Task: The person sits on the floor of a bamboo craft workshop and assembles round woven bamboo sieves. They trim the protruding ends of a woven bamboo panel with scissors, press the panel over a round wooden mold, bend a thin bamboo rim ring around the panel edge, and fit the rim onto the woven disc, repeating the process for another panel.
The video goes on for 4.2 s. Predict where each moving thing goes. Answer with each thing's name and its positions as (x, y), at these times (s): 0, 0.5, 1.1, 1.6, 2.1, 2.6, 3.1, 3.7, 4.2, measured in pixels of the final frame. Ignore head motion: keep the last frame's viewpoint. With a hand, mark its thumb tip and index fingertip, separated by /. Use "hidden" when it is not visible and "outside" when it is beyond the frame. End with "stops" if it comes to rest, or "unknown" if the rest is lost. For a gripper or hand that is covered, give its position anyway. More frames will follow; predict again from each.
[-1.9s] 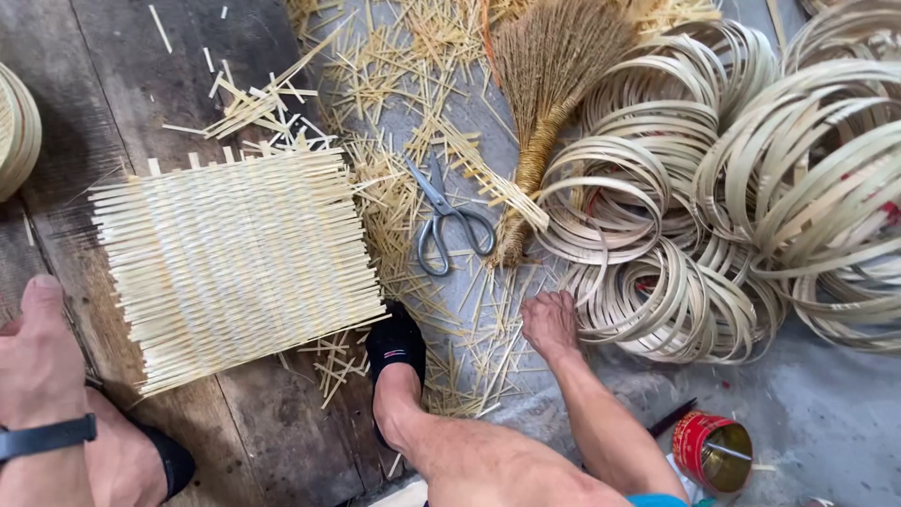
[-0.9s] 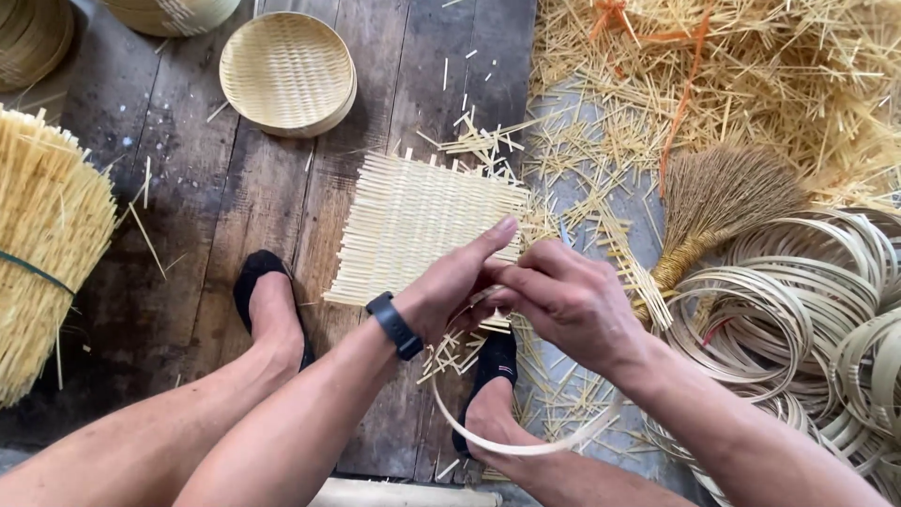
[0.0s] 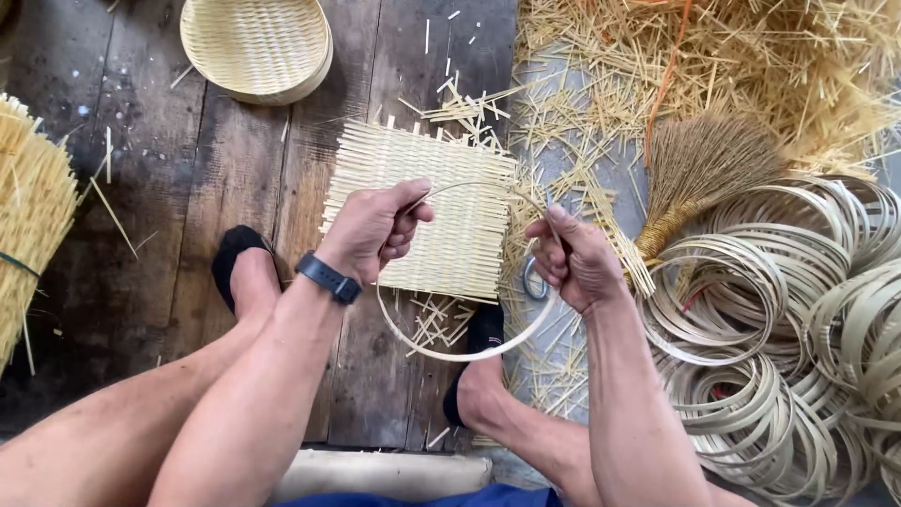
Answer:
woven bamboo panel: (422, 214) (422, 214) (422, 214) (422, 214) (422, 214) (422, 214) (448, 221) (422, 237) (415, 248)
thin bamboo rim ring: (465, 270) (443, 249) (426, 235) (418, 238) (422, 232) (422, 236) (441, 241) (420, 251) (412, 258)
left hand: (413, 191)/(419, 219) (358, 183)/(350, 212) (354, 199)/(355, 195) (353, 229)/(349, 218) (359, 228)/(352, 217) (357, 226)/(352, 216) (441, 176)/(444, 169) (427, 172)/(416, 188) (419, 177)/(409, 192)
right hand: (561, 217)/(536, 237) (546, 224)/(540, 271) (489, 239)/(491, 231) (481, 223)/(487, 216) (481, 222)/(489, 220) (483, 223)/(489, 221) (394, 295)/(404, 242) (447, 187)/(444, 188) (459, 196)/(456, 222)

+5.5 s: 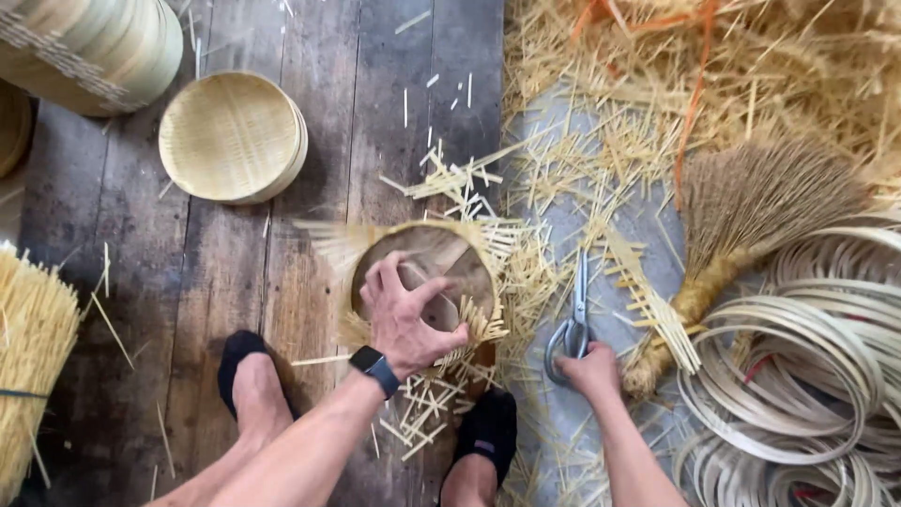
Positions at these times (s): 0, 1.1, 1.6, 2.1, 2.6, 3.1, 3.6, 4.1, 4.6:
woven bamboo panel: (422, 282) (430, 309) (419, 314) (412, 317) stops
thin bamboo rim ring: (425, 289) (427, 312) (419, 314) (414, 321) (420, 324) (417, 326) (419, 321) (414, 325) (410, 323)
metal scissors: (579, 324) (511, 300) (518, 300) (508, 295) (497, 294) (494, 291) (504, 297) stops
round wooden mold: (425, 286) (432, 312) (427, 318) (420, 321) (423, 325) (420, 323) (421, 321) (415, 325) (411, 323)
left hand: (461, 329)/(447, 287) (440, 334)/(432, 269) (411, 339)/(446, 284) (459, 341)/(446, 293) (437, 376)/(455, 335) (444, 338)/(388, 284) (429, 349)/(409, 281) (404, 356)/(430, 287) (445, 351)/(431, 301)
right hand: (557, 359)/(575, 356) (519, 315)/(544, 319) (545, 307)/(557, 312) (518, 312)/(548, 308) (506, 306)/(537, 296) (509, 308)/(533, 294) (532, 309)/(544, 305) (533, 314)/(546, 308) (517, 314)/(544, 305)

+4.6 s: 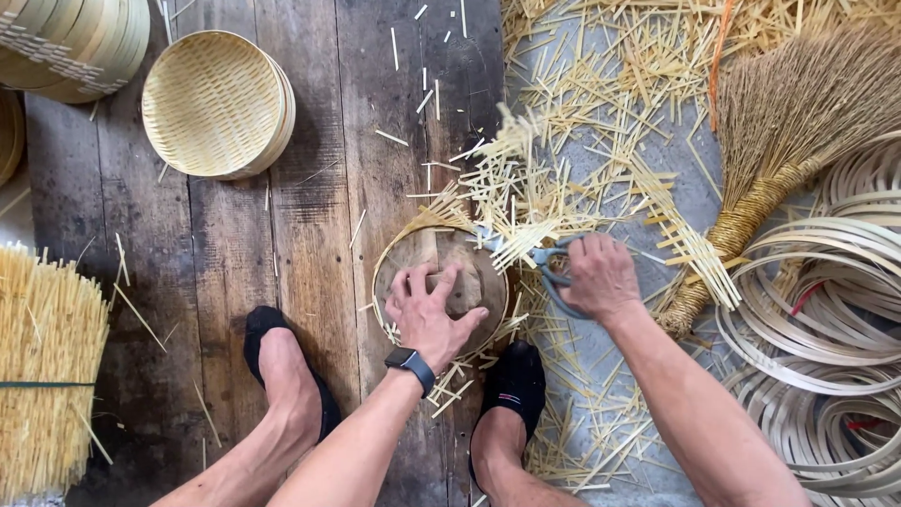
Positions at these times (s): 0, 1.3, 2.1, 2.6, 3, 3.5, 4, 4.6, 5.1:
woven bamboo panel: (441, 289) (449, 300) (447, 301) (441, 311) (437, 299) (459, 300) (465, 315) (467, 316) (463, 283)
thin bamboo rim ring: (441, 292) (449, 300) (447, 301) (441, 311) (437, 299) (459, 300) (465, 315) (467, 316) (463, 283)
metal scissors: (538, 256) (556, 260) (540, 259) (639, 334) (621, 219) (612, 240) stops
round wooden mold: (442, 292) (449, 300) (447, 301) (444, 311) (440, 299) (460, 301) (466, 316) (467, 313) (463, 281)
left hand: (481, 317)/(460, 267) (477, 342)/(472, 321) (457, 351)/(456, 335) (470, 334)/(442, 261) (473, 339)/(436, 267) (462, 234)/(453, 234) (464, 234)/(448, 224) (401, 288)/(403, 294) (419, 305)/(424, 304)
right hand: (554, 270)/(582, 257) (568, 292)/(601, 256) (572, 272)/(582, 271) (620, 360)/(647, 365) (611, 245)/(632, 244) (582, 283)/(597, 261) (522, 307)/(525, 305) (526, 314)/(518, 321) (511, 305)/(513, 320)

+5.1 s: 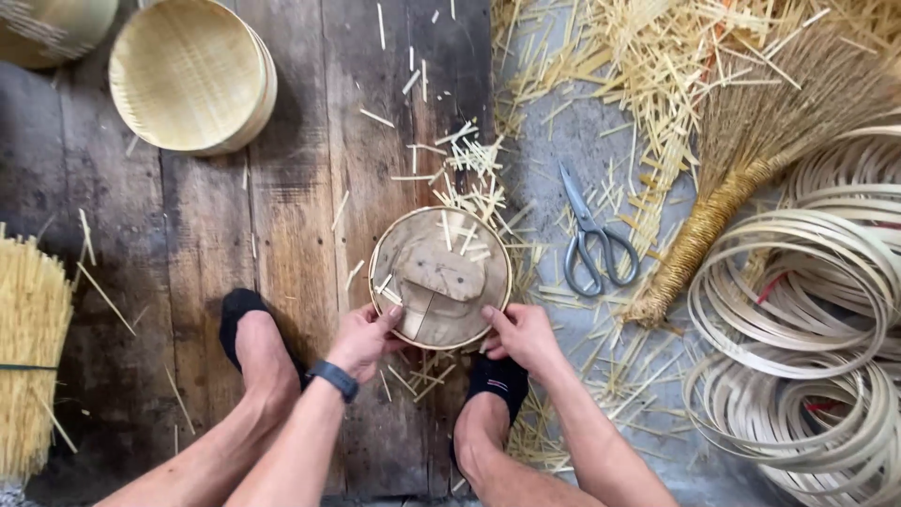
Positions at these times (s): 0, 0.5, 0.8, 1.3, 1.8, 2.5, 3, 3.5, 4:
woven bamboo panel: (441, 277) (405, 244) (408, 253) (391, 271) (394, 163) (231, 75) stops
thin bamboo rim ring: (441, 277) (409, 245) (410, 254) (387, 271) (382, 164) (211, 73) stops
round wooden mold: (441, 276) (425, 252) (426, 271) (586, 269) (575, 282) (584, 283) (576, 245) (417, 268) (444, 242)
left hand: (395, 299)/(400, 298) (369, 273)/(385, 251) (345, 267)/(372, 261) (429, 275)/(400, 251) (344, 246)/(358, 230) (211, 159)/(218, 132) (386, 323)/(377, 257) (322, 283)/(325, 249) outside
right hand: (488, 301)/(490, 316) (420, 290)/(474, 247) (428, 297)/(465, 288) (568, 287)/(617, 289) (560, 300)/(614, 297) (569, 307)/(630, 292) (585, 269)/(590, 261) (489, 281)/(467, 287) (505, 282)/(498, 286)

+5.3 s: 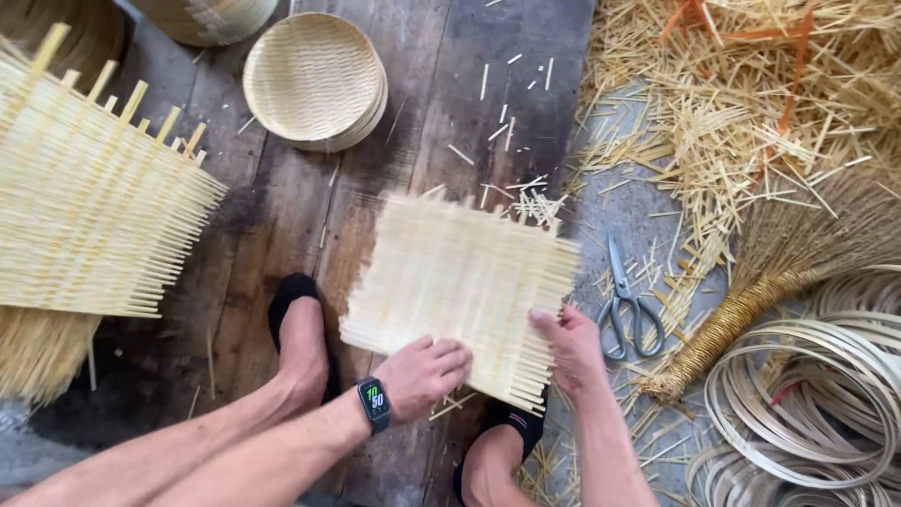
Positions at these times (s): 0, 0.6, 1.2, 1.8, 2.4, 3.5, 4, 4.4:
woven bamboo panel: (462, 296) (460, 290) (467, 278) (459, 271) (459, 265) (464, 270) (476, 277) (444, 291)
thin bamboo rim ring: hidden hidden hidden hidden (723, 374) (790, 407) outside (567, 286)
thin bamboo rim ring: hidden hidden hidden hidden (715, 372) (690, 363) stops
left hand: (445, 378)/(465, 367) (404, 280)/(391, 266) (438, 337)/(480, 297) (451, 351)/(490, 295) (451, 348)/(489, 293) (452, 349)/(492, 296) (489, 329)/(496, 276) (451, 215)/(486, 236)
right hand: (548, 308)/(528, 299) (529, 305)/(532, 293) (537, 300)/(540, 289) (818, 423)/(870, 434) (786, 432)/(793, 440) (724, 438)/(719, 419) outside (559, 442)/(548, 403)

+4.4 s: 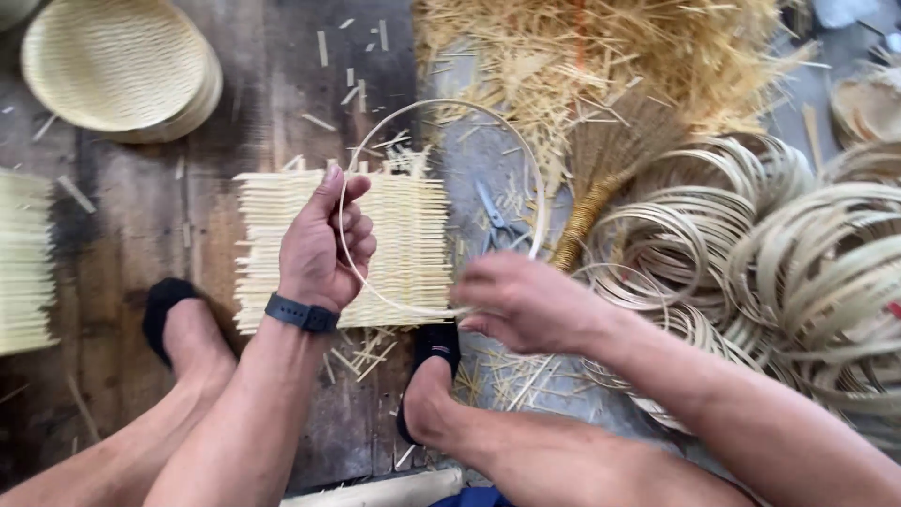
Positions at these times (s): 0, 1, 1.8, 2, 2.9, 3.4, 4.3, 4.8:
thin bamboo rim ring: (443, 207) (297, 217) (357, 286) (361, 283) (384, 339) (397, 351) (359, 261) (350, 257)
left hand: (329, 171)/(365, 186) (178, 243)/(238, 239) (291, 200)/(298, 226) (318, 194)/(307, 216) (282, 187)/(353, 256) (297, 198)/(318, 277) (271, 206)/(281, 234) (278, 252)/(270, 239)
right hand: (467, 330)/(451, 303) (390, 217)/(375, 221) (421, 218)/(420, 251) (423, 217)/(439, 251) (347, 265)/(342, 249) (353, 273)/(334, 267) (444, 207)/(426, 231) (415, 247)/(415, 226)

